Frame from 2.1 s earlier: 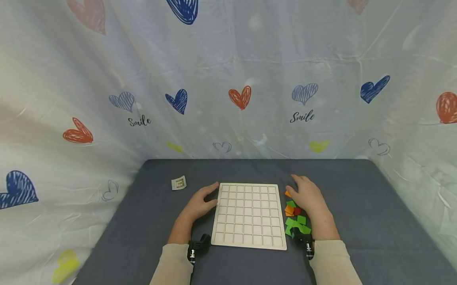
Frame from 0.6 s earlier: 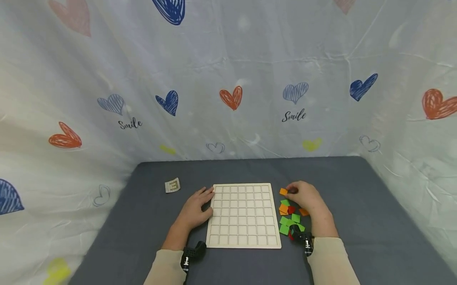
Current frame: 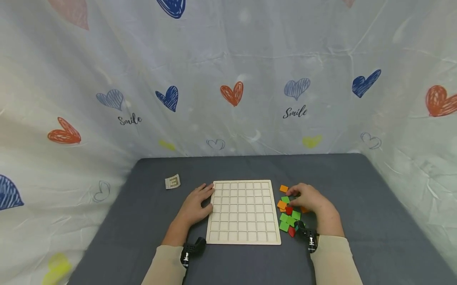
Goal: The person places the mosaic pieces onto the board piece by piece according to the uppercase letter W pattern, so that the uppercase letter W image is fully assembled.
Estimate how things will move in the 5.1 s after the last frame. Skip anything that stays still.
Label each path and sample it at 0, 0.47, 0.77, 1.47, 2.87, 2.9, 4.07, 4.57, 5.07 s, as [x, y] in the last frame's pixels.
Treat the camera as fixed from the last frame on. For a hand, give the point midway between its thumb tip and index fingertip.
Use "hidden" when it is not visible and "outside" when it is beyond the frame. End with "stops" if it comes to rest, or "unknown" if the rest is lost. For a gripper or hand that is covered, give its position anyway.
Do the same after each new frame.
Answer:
green square tile: [285, 199] [285, 195] [283, 189] [267, 188] [258, 199] stops
right hand: [287, 201] [287, 196] [284, 190] [268, 189] [259, 200] [259, 200] [261, 192] [276, 183] [285, 187]

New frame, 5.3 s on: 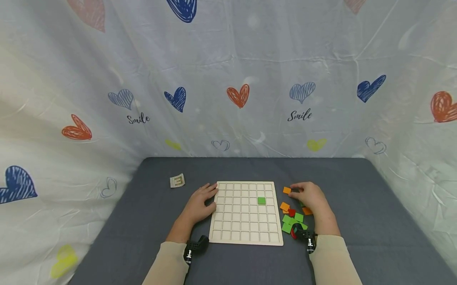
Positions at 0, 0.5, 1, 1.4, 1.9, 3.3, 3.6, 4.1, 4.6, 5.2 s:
orange square tile: [287, 190] [287, 190] [286, 186] [280, 183] [270, 186] [263, 210] stops
right hand: [289, 191] [289, 192] [288, 188] [282, 184] [271, 188] [264, 211] [264, 211] [263, 210] [271, 197] [297, 193]

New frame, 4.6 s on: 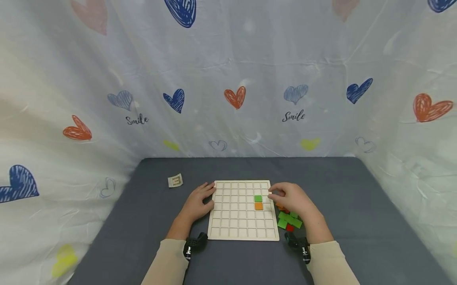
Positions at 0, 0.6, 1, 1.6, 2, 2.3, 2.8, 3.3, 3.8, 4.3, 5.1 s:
green square tile: [298, 200] [298, 200] [299, 200] [299, 199] [299, 198] [299, 197] [302, 188] [295, 184] [275, 190] [262, 205] [261, 214]
right hand: [267, 195] [292, 190] [300, 196] [297, 199] [299, 198] [298, 198] [302, 189] [295, 186] [276, 192] [261, 207] [260, 216]

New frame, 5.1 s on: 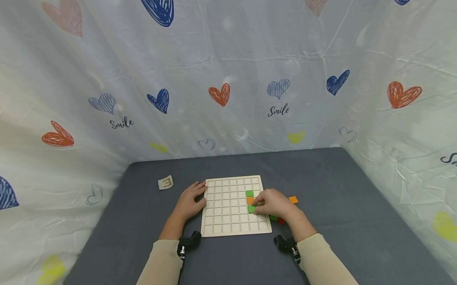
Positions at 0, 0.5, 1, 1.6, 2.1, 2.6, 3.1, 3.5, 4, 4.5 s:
right hand: [251, 211] [251, 211] [253, 206] [271, 198] [276, 199] [276, 200] [281, 199] [277, 196] stops

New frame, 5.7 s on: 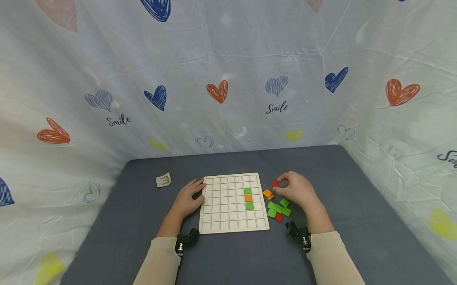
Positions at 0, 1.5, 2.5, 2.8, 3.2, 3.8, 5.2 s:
red quarter-circle tile: [276, 184] [247, 208] [249, 214] stops
right hand: [274, 187] [247, 212] [252, 219] [252, 218] [255, 209] [269, 192] [283, 202]

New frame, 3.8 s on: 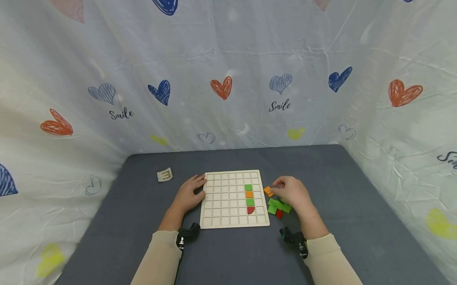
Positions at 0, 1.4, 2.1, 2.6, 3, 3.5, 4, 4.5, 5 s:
green square tile: hidden [284, 200] [283, 191] [277, 185] [263, 188] [245, 202] [240, 211] stops
right hand: [271, 189] [284, 199] [283, 192] [277, 186] [263, 189] [245, 203] [240, 212] stops

